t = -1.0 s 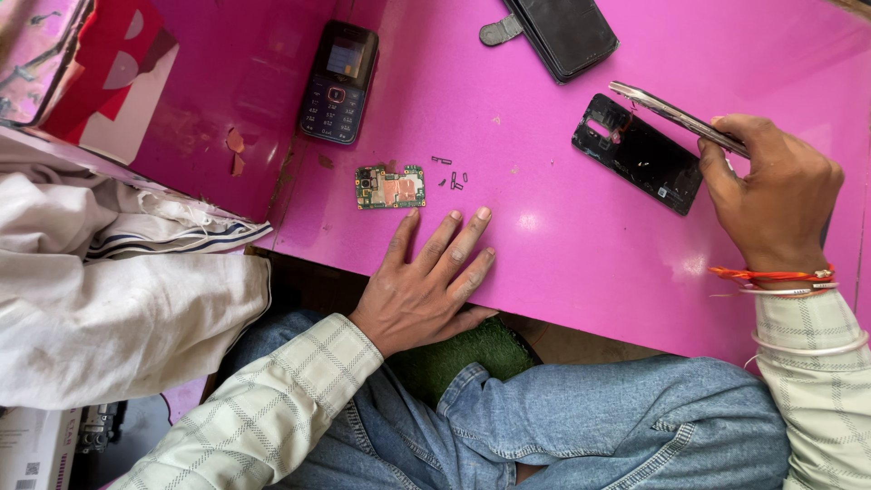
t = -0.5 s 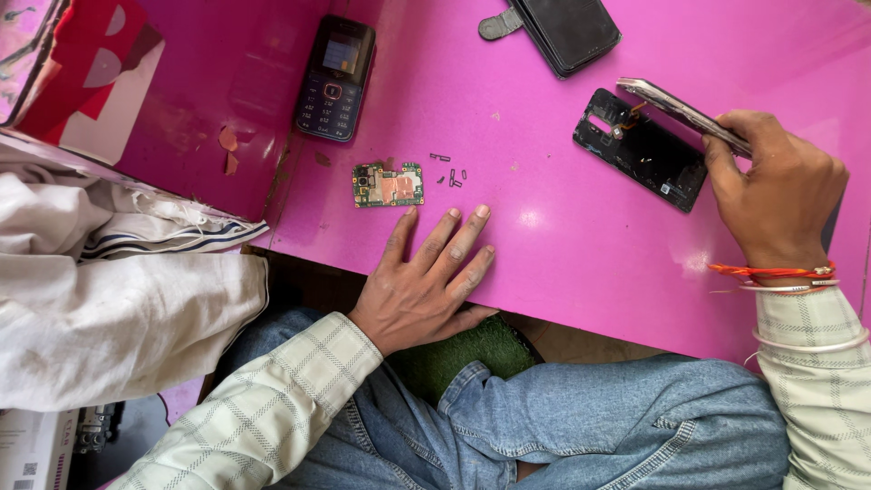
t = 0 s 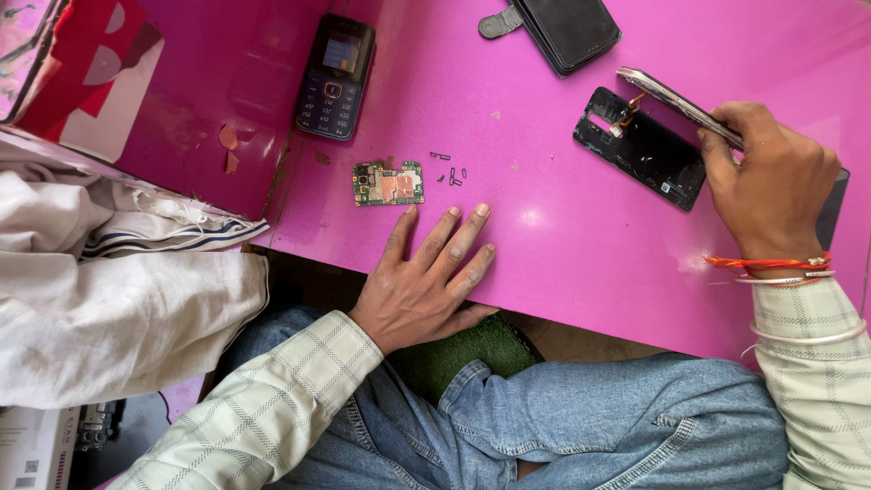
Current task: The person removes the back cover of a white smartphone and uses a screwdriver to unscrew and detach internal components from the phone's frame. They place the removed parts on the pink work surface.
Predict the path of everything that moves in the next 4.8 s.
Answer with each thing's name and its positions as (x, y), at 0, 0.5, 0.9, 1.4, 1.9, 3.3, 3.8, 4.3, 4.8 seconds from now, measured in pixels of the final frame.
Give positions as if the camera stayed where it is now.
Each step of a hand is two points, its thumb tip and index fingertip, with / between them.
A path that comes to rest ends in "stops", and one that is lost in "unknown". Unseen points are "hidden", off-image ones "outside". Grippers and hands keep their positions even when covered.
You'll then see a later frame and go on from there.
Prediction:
white smartphone with exposed internals: (687, 109) (690, 93) (695, 88) (718, 77) (724, 95) (559, 253) stops
black phone back cover: (640, 150) (642, 144) (648, 140) (656, 130) (677, 122) stops
right hand: (712, 128)/(724, 120) (716, 122)/(726, 114) (717, 119)/(725, 115) (747, 121)/(759, 111) (753, 132)/(775, 108) (605, 178)/(620, 143) (583, 145)/(594, 123) (589, 155)/(604, 117) (556, 154)/(554, 121)

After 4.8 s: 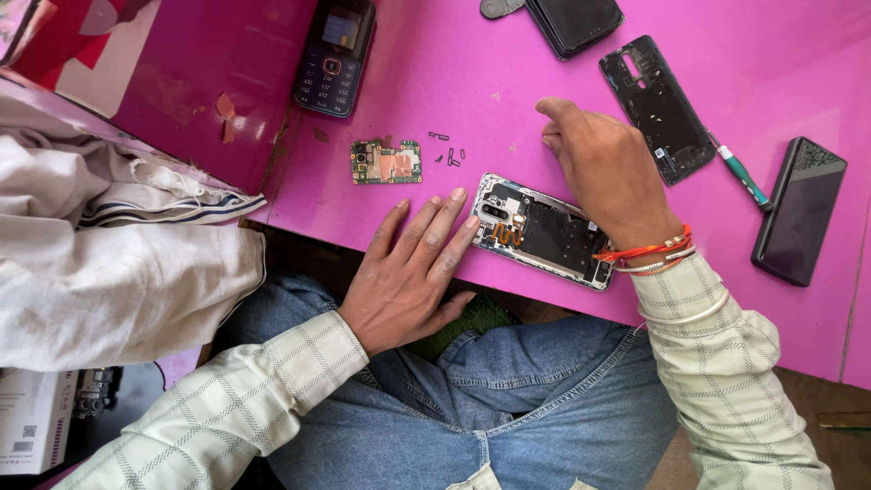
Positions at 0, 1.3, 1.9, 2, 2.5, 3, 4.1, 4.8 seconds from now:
left hand: (470, 296)/(471, 214) (466, 293)/(469, 220) (466, 292)/(470, 219) (467, 291)/(471, 218) (465, 291)/(469, 221) (466, 292)/(470, 220) (476, 297)/(487, 237) (473, 300)/(469, 241)
right hand: (544, 138)/(543, 104) (734, 103)/(769, 72) (680, 87)/(685, 57) (681, 86)/(683, 57) (675, 98)/(698, 68) (710, 101)/(739, 86) (558, 197)/(559, 176) (505, 216)/(492, 187)

